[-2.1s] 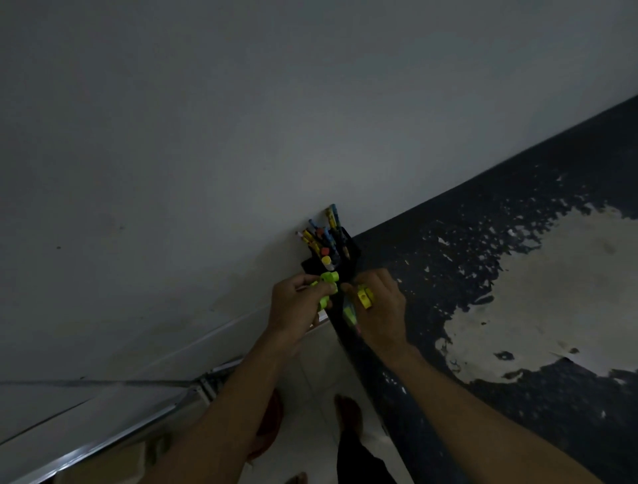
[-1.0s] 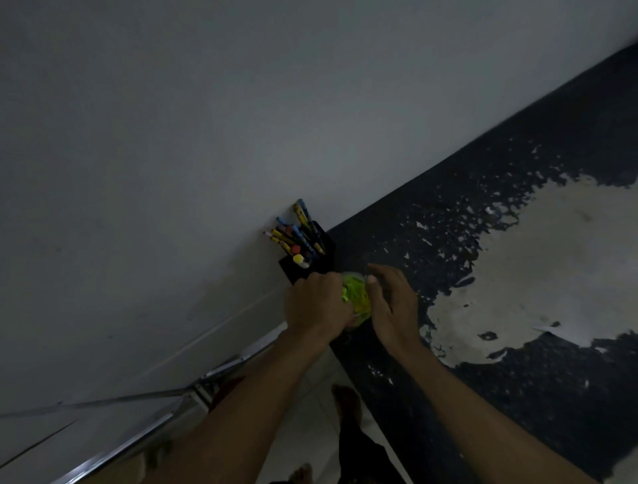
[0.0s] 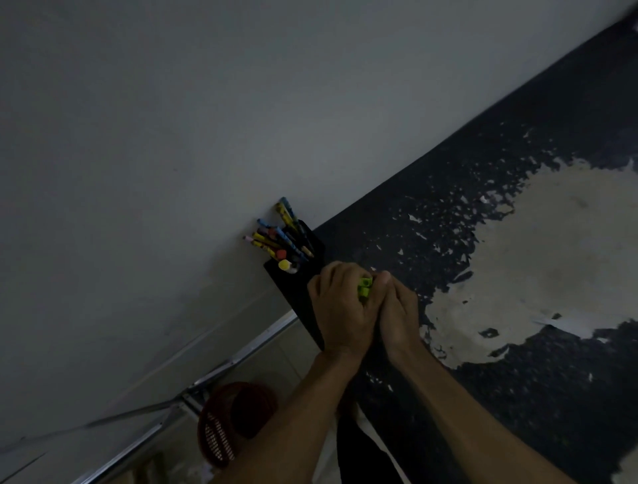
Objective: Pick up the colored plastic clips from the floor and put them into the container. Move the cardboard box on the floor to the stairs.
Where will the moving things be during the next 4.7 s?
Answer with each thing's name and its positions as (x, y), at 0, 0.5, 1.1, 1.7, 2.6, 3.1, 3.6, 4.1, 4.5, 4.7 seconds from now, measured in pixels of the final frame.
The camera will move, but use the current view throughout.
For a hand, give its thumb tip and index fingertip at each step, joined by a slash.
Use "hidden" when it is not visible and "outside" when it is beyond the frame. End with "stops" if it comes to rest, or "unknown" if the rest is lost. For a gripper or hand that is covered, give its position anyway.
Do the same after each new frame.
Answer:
bunch of green plastic clips: (365, 287) (355, 307) (349, 295) (349, 295) (349, 295) hidden hidden hidden hidden hidden
left hand: (385, 274)/(370, 280) (365, 285)/(357, 286) (369, 287)/(353, 254) (335, 304)/(317, 275) outside outside outside outside outside outside
right hand: (385, 277)/(363, 290) (377, 273)/(361, 273) (378, 275)/(360, 269) (343, 302)/(347, 276) outside outside outside outside outside outside

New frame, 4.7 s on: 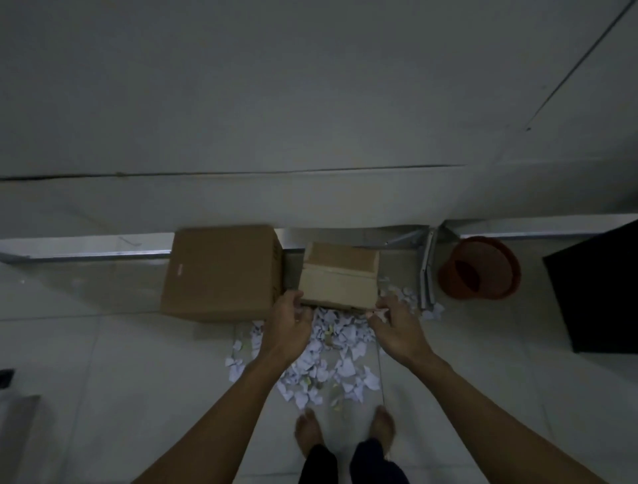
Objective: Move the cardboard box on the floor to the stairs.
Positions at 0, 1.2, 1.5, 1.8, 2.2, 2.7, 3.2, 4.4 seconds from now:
small cream and tan cardboard box: (340, 276) (339, 278) (339, 279) (344, 282) (325, 291) (174, 381) outside outside
left hand: (304, 306)/(300, 288) (312, 275)/(304, 275) (310, 278)/(305, 278) (303, 284)/(299, 284) (261, 305)/(248, 304) (44, 480)/(69, 458) outside outside
right hand: (367, 313)/(375, 306) (361, 279)/(370, 279) (367, 282)/(370, 280) (375, 285)/(379, 281) (383, 286)/(381, 289) (253, 324)/(258, 314) outside outside

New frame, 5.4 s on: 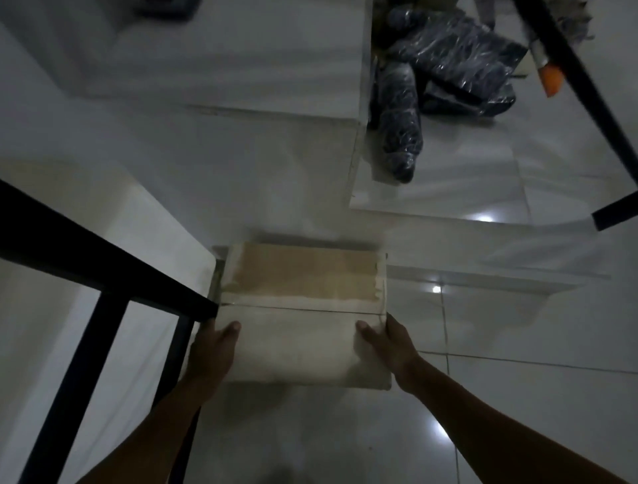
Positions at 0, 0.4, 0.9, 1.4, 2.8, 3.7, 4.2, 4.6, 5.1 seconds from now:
left hand: (241, 319)/(228, 317) (243, 318)/(233, 311) (249, 309)/(235, 311) (424, 299)/(384, 267) unknown
right hand: (356, 322)/(362, 316) (354, 318)/(363, 313) (362, 319)/(392, 308) outside unknown

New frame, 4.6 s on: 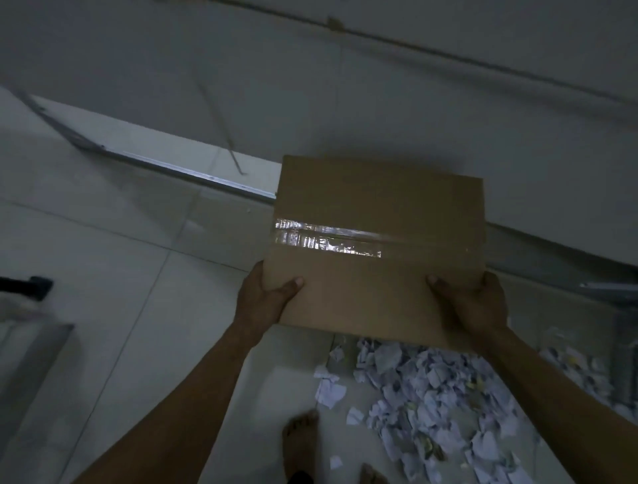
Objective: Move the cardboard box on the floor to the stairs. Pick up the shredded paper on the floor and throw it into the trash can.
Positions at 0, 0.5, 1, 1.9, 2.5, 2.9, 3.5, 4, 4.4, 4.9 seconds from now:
large brown cardboard box: (377, 250) (253, 308) (98, 416) (97, 414) (71, 435) stops
left hand: (304, 279)/(284, 265) (79, 469)/(68, 446) outside outside outside outside outside (436, 447)/(428, 427) (383, 418)/(379, 409) (349, 462)/(346, 448)
right hand: (431, 277)/(468, 271) (253, 362)/(311, 308) outside/(17, 418) outside outside (144, 480)/(191, 408) outside/(576, 477) outside/(504, 460) (437, 427)/(436, 411) (407, 431)/(406, 416)

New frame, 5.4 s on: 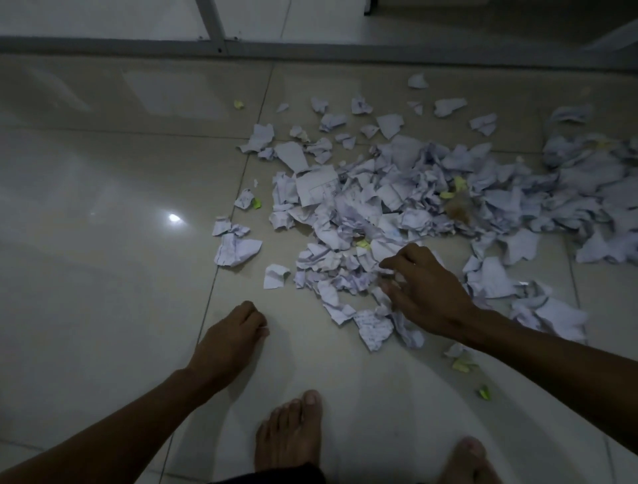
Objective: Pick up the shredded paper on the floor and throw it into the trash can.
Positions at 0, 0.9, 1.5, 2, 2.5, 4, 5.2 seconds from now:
bunch of shredded white paper: (379, 220) (412, 238) (431, 213) (431, 211) (409, 207) (428, 239) (434, 229)
left hand: (265, 328)/(258, 333) (400, 302)/(397, 298) (413, 251)/(408, 240) (413, 251)/(415, 245) (352, 180)/(329, 158) (438, 225)/(434, 228) (256, 209)/(233, 187)
right hand: (387, 284)/(384, 268) (471, 343)/(472, 323) (463, 292)/(477, 258) (456, 363)/(489, 304) (496, 290)/(570, 263) (411, 236)/(436, 206) (419, 227)/(436, 229)

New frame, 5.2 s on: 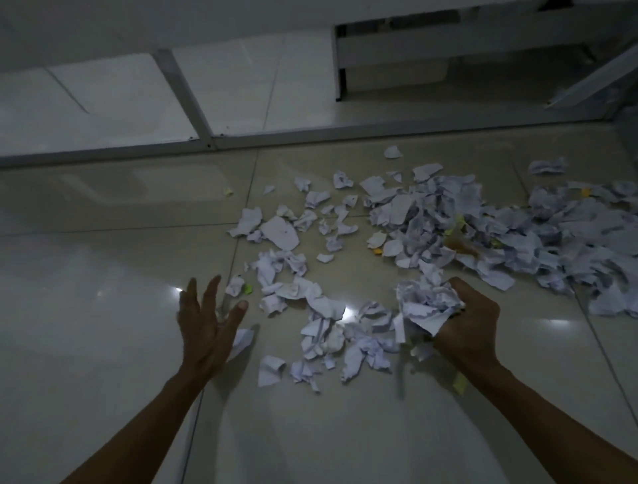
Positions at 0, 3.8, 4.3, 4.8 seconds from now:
bunch of shredded white paper: (429, 304) hidden hidden outside

